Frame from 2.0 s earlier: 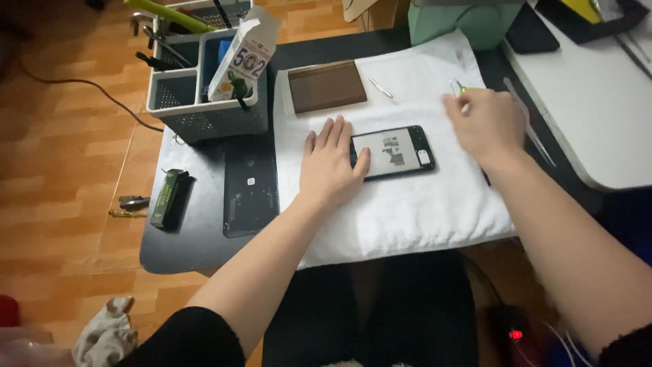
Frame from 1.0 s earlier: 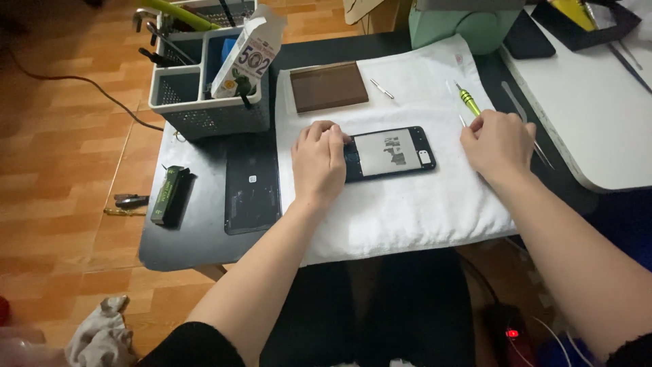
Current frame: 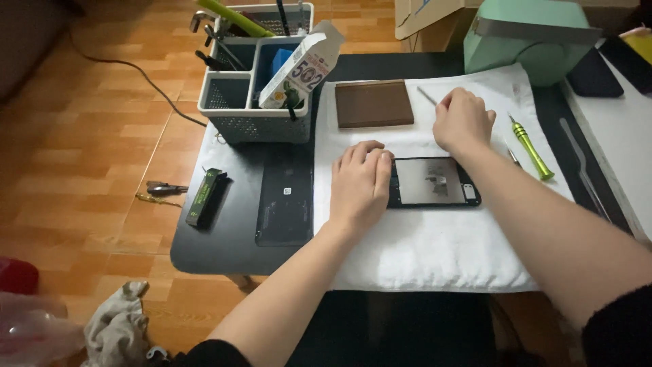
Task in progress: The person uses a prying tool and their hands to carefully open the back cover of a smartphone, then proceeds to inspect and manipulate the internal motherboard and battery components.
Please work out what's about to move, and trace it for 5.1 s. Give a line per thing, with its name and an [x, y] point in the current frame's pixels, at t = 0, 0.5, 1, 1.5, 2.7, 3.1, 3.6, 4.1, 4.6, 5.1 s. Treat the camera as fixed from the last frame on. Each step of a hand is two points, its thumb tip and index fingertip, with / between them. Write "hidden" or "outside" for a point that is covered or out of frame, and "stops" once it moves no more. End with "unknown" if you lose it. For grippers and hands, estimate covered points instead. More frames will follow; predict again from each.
small silver pry tool: [430, 98] [411, 162] [408, 169] [409, 168] [406, 169] [417, 166] [479, 157] [476, 158] [473, 161] hidden
left hand: [387, 157]/[392, 161] [393, 163]/[396, 165] [395, 168]/[389, 168] [385, 152]/[387, 169] [385, 160]/[388, 165] [377, 154]/[379, 162] [375, 159]/[376, 156] stops
right hand: [442, 109]/[443, 111] [415, 141]/[418, 161] [401, 148]/[407, 174] [408, 152]/[407, 168] [403, 154]/[403, 171] [408, 163]/[413, 156] [469, 139]/[477, 152] [465, 136]/[476, 152] [465, 141]/[478, 159] [466, 139]/[478, 163]

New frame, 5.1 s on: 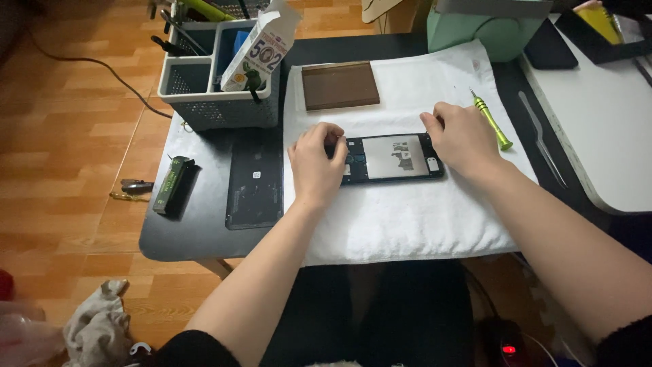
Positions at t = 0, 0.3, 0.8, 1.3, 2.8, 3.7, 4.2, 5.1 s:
right hand: [426, 113]/[439, 135] [429, 114]/[440, 139] [431, 114]/[445, 140] [428, 114]/[442, 135] [418, 115]/[433, 129] [429, 118]/[432, 130] [431, 123]/[428, 118] [422, 109]/[437, 114]

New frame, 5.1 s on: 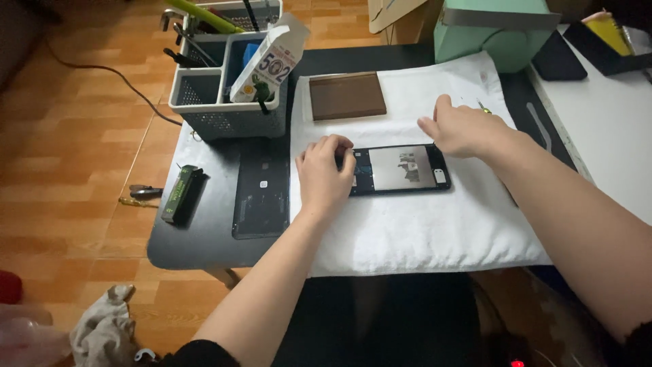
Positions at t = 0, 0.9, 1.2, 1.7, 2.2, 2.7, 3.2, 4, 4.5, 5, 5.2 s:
left hand: [349, 152]/[350, 148] [348, 155]/[350, 151] [348, 154]/[351, 149] [349, 153]/[352, 148] [344, 141]/[347, 141] [355, 136]/[357, 132] [351, 135]/[352, 134] stops
right hand: [429, 121]/[444, 126] [442, 127]/[437, 121] [444, 133]/[438, 123] [446, 129]/[439, 116] [444, 135]/[438, 135] [444, 136]/[437, 124] [439, 135]/[437, 134] [446, 133]/[443, 131] [443, 130]/[443, 134] [437, 130]/[436, 137] [441, 134]/[438, 133]

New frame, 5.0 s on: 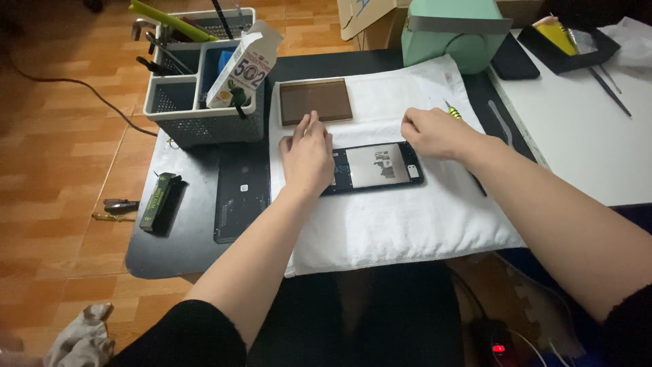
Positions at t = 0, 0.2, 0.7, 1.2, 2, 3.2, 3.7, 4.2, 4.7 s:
left hand: [327, 134]/[327, 137] [326, 134]/[326, 136] [351, 118]/[353, 118] [363, 115]/[367, 116] [327, 150]/[331, 146] [357, 116]/[359, 113] stops
right hand: [407, 127]/[407, 134] [411, 131]/[409, 131] [411, 126]/[411, 130] [413, 132]/[407, 120] [412, 133]/[407, 127] [411, 142]/[407, 141] [407, 145]/[408, 145] stops

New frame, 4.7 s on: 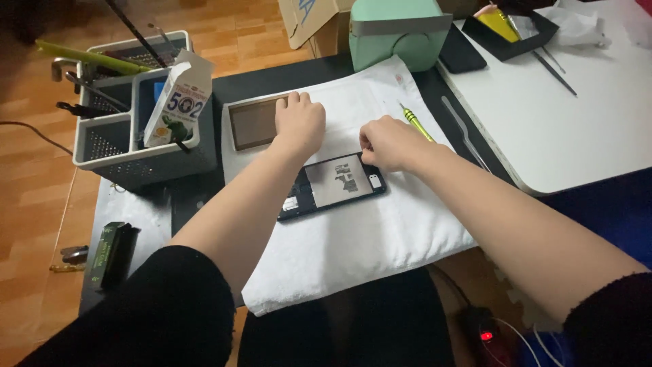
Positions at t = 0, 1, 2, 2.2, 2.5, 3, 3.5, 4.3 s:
left hand: [313, 128]/[312, 122] [242, 155]/[236, 149] [232, 139]/[222, 139] [240, 147]/[233, 148] [230, 162]/[230, 155] [281, 157]/[274, 137] [277, 156]/[267, 137] [351, 171]/[351, 152]
right hand: [364, 153]/[371, 157] [365, 153]/[369, 154] [371, 155]/[368, 154] [370, 156]/[366, 154] [371, 157]/[366, 154] [370, 156]/[369, 154] [361, 143]/[357, 143] [367, 140]/[363, 133]

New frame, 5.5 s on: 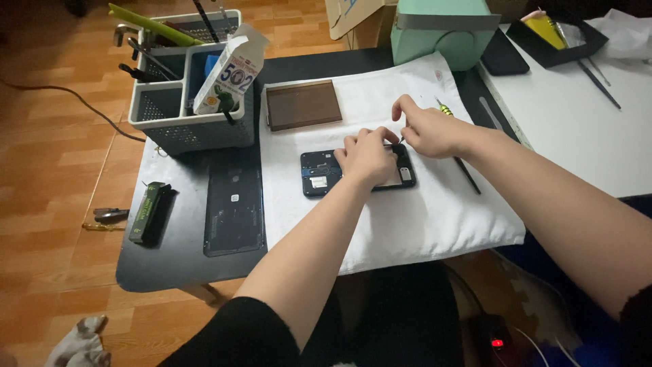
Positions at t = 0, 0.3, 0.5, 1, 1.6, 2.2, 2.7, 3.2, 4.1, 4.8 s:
small silver pry tool: [402, 138] [412, 130] [428, 147] [425, 151] [425, 160] [425, 162] [426, 159] [430, 169] [430, 169] hidden
long metal tweezers: [492, 115] [492, 115] [492, 115] [492, 115] [492, 115] [492, 115] [492, 115] [492, 115] [523, 101] [494, 117]
left hand: [390, 157]/[394, 143] [390, 154]/[397, 145] [397, 145]/[397, 144] [389, 148]/[387, 140] [384, 157]/[387, 142] [333, 119]/[341, 111] [280, 119]/[281, 106] [285, 118]/[287, 115] [331, 196]/[323, 151] [332, 164]/[322, 158]
right hand: [407, 132]/[401, 122] [417, 128]/[410, 125] [429, 142]/[424, 134] [423, 155]/[422, 151] [418, 157]/[415, 155] [416, 160]/[414, 157] [419, 159]/[416, 158] [448, 152]/[452, 152] [471, 121]/[470, 122] [390, 124]/[396, 134]

